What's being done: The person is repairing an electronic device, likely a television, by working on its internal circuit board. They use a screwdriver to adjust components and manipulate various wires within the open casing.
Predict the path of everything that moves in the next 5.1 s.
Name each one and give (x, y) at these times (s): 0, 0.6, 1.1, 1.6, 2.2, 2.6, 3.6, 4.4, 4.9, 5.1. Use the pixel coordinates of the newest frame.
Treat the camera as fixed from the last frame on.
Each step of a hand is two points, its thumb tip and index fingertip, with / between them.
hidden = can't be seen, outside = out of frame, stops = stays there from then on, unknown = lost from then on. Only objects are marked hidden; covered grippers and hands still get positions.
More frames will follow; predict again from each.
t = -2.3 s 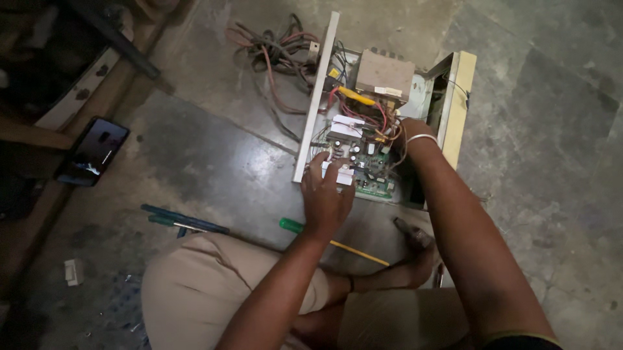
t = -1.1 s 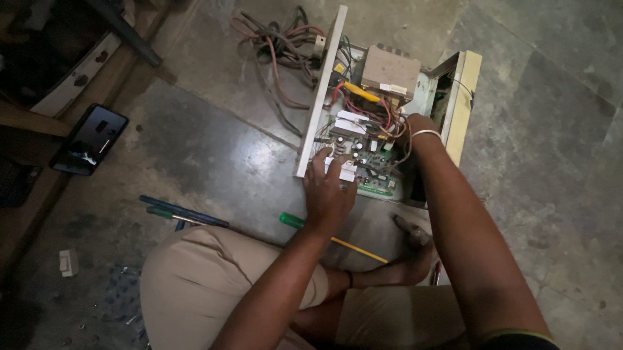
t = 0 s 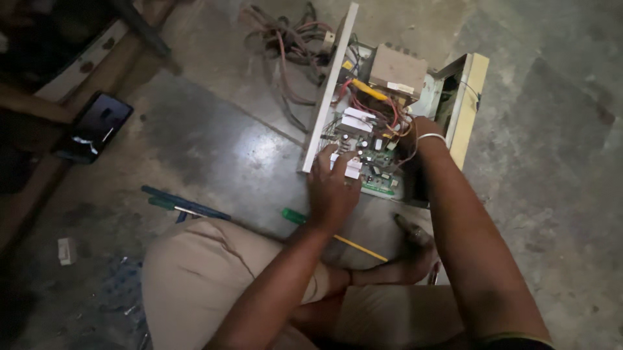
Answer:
green-handled screwdriver with yellow shaft: (336, 236) (336, 236) (336, 236) (339, 223) (556, 184) (575, 104) (503, 114) (498, 108) (495, 105) (511, 104)
left hand: (359, 177)/(354, 152) (360, 176)/(351, 150) (360, 184)/(344, 153) (328, 177)/(322, 175) (348, 193)/(346, 183) (384, 165)/(386, 157) (451, 125)/(448, 120) (458, 121)/(449, 117) (452, 118)/(446, 116) (451, 114)/(448, 113)
right hand: (400, 135)/(412, 134) (401, 133)/(416, 131) (421, 123)/(430, 113) (334, 218)/(331, 206) (545, 171)/(568, 144) (567, 97)/(604, 78) (500, 111)/(517, 91) (493, 98)/(522, 89) (492, 95)/(505, 84) (515, 96)/(530, 76)

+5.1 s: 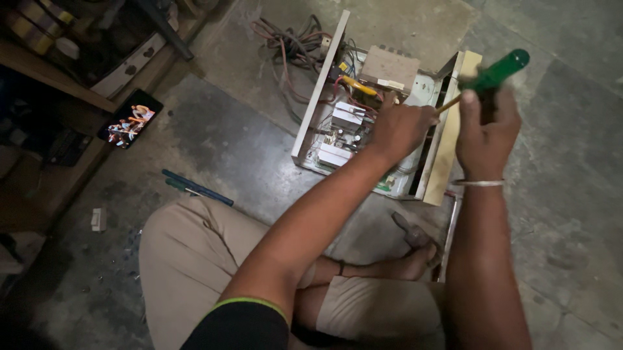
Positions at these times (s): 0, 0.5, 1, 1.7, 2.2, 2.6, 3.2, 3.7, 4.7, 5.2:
green-handled screwdriver with yellow shaft: (458, 97) (462, 102) (458, 105) (482, 102) (473, 94) (484, 90) (476, 98) (472, 97) (464, 95) (462, 97)
left hand: (433, 118)/(432, 118) (444, 120)/(436, 117) (433, 120)/(430, 116) (466, 111)/(456, 94) (414, 187)/(410, 167) (349, 220)/(349, 203) (343, 220)/(340, 202) (345, 222)/(341, 203) (344, 221)/(339, 202) (341, 221)/(336, 204)
right hand: (467, 91)/(480, 73) (471, 97)/(483, 73) (477, 83)/(508, 50) (506, 78)/(524, 49) (497, 81)/(512, 39) (481, 73)/(512, 31) (480, 82)/(498, 59) unknown

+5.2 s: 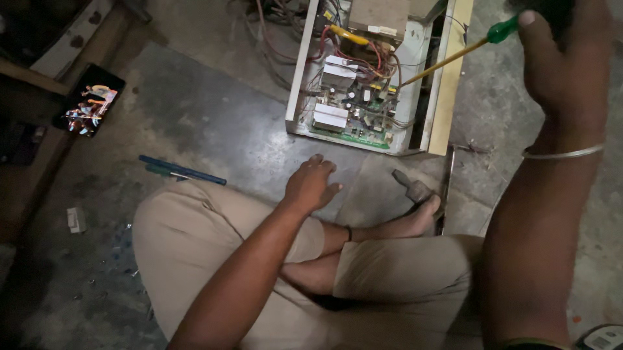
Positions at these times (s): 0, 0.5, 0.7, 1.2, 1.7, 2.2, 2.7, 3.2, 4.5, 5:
right hand: (534, 24)/(554, 7) (541, 18)/(550, 0) (534, 20)/(554, 5) (524, 24)/(538, 12) (512, 35)/(534, 1) (515, 33)/(535, 8) (515, 36)/(536, 9) (510, 24)/(534, 0) (520, 32)/(530, 14) (524, 28)/(528, 17)

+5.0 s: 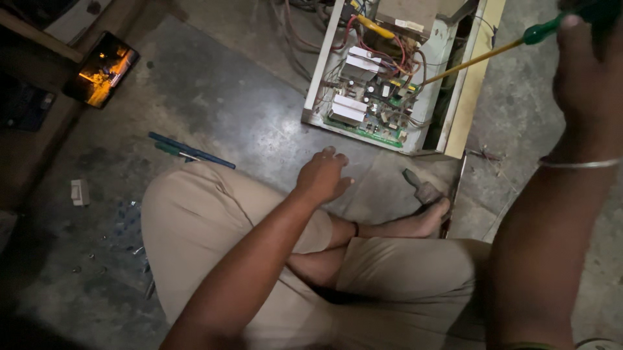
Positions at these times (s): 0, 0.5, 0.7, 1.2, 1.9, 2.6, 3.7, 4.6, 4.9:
green-handled screwdriver with yellow shaft: (516, 43) (514, 43) (508, 44) (506, 40) (506, 41) (498, 39) (351, 128) (327, 108) (318, 117)
left hand: (350, 182)/(345, 164) (351, 181)/(345, 164) (351, 182)/(345, 165) (353, 182)/(348, 162) (352, 181)/(346, 164) (350, 181)/(345, 164) (329, 140)/(333, 124) (330, 140)/(333, 115) (326, 136)/(328, 113)
right hand: (566, 34)/(570, 23) (559, 22)/(585, 10) (548, 28)/(571, 2) (547, 27)/(561, 10) (560, 25)/(567, 5) (552, 26)/(552, 17) (366, 113)/(356, 77) (344, 90)/(327, 50) (346, 101)/(332, 69)

